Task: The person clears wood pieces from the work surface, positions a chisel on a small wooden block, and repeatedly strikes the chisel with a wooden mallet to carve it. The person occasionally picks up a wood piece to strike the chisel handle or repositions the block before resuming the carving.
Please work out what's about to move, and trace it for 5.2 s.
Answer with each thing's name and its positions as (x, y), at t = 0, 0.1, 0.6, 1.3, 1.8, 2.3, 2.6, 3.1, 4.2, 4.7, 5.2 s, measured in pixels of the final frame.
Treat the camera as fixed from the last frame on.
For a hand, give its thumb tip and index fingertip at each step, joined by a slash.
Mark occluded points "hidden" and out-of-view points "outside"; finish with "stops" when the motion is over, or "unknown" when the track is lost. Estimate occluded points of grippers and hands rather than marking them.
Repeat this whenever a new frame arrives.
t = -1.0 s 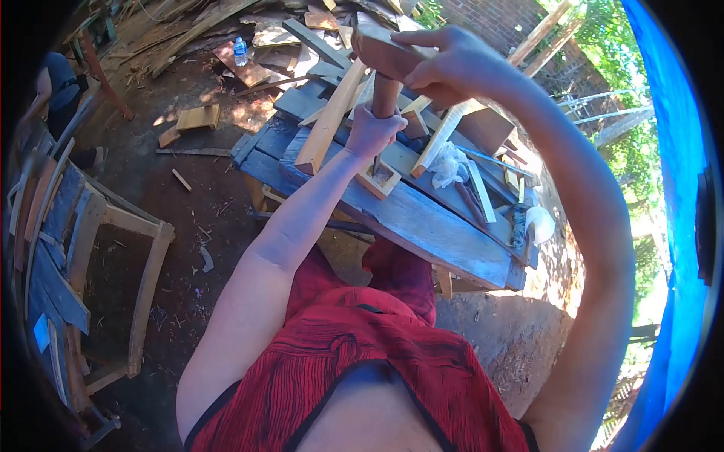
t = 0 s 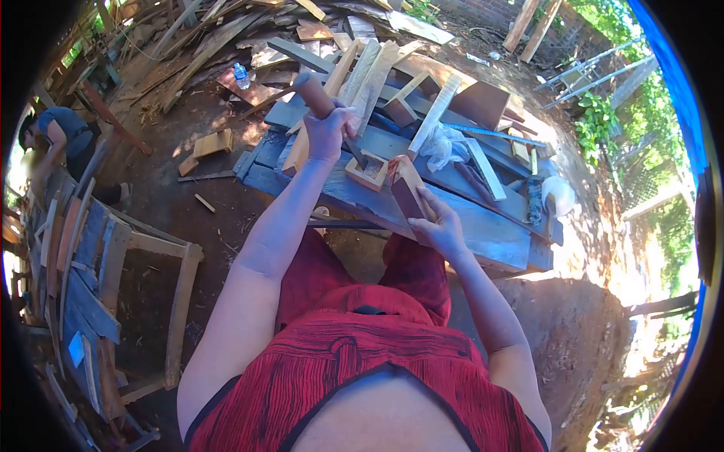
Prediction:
chisel with wooden handle: (328, 119) (325, 117) (376, 120) (409, 147) (431, 179) (425, 183) (425, 183) (428, 186) (421, 179) (334, 107) (322, 113)
reddish wooden block mallet: (408, 189) (409, 191) (412, 192) (415, 195) (548, 205) (488, 200) (571, 232) (489, 206) (515, 207) (471, 209) (469, 208)
left hand: (352, 109)/(345, 110) (346, 105)/(340, 106) (403, 127)/(397, 128) (429, 156)/(423, 146) (441, 192)/(439, 175) (440, 196)/(438, 182) (440, 197)/(437, 182) (437, 200)/(436, 185) (431, 191)/(431, 177) (356, 98)/(349, 98) (336, 98)/(331, 99)
right hand: (414, 223)/(422, 188) (413, 223)/(422, 188) (412, 227)/(423, 191) (417, 226)/(429, 192) (523, 233)/(544, 202) (493, 248)/(517, 217) (522, 252)/(555, 226) (494, 253)/(523, 226) (501, 232)/(522, 203) (476, 221)/(480, 201) (474, 221)/(478, 200)

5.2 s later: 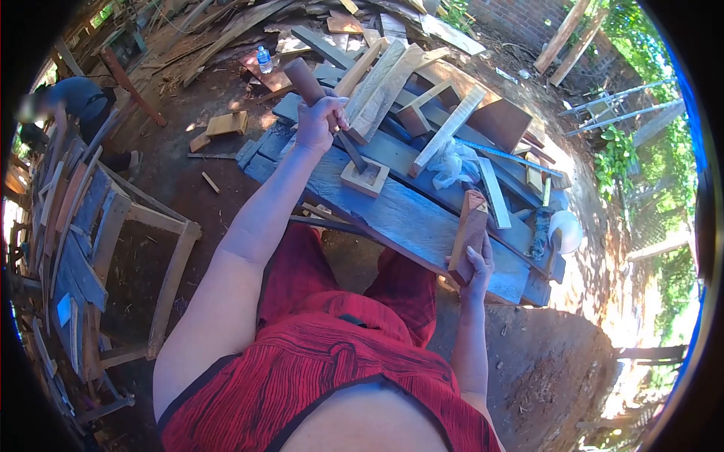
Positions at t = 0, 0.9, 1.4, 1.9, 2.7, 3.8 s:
chisel with wooden handle: (324, 114) (326, 113) (322, 110) (334, 112) (345, 116) (384, 124)
reddish wooden block mallet: (468, 235) (311, 53) (284, 41) (308, 48) (351, 64) (399, 214)
left hand: (340, 99)/(335, 100) (348, 111)/(343, 110) (346, 111)/(342, 112) (355, 115)/(351, 117) (371, 123)/(363, 124) (415, 139)/(405, 138)
right hand: (471, 250)/(479, 227) (326, 64)/(322, 23) (285, 53)/(285, 24) (272, 7)/outside (376, 124)/(379, 61) (401, 253)/(411, 214)

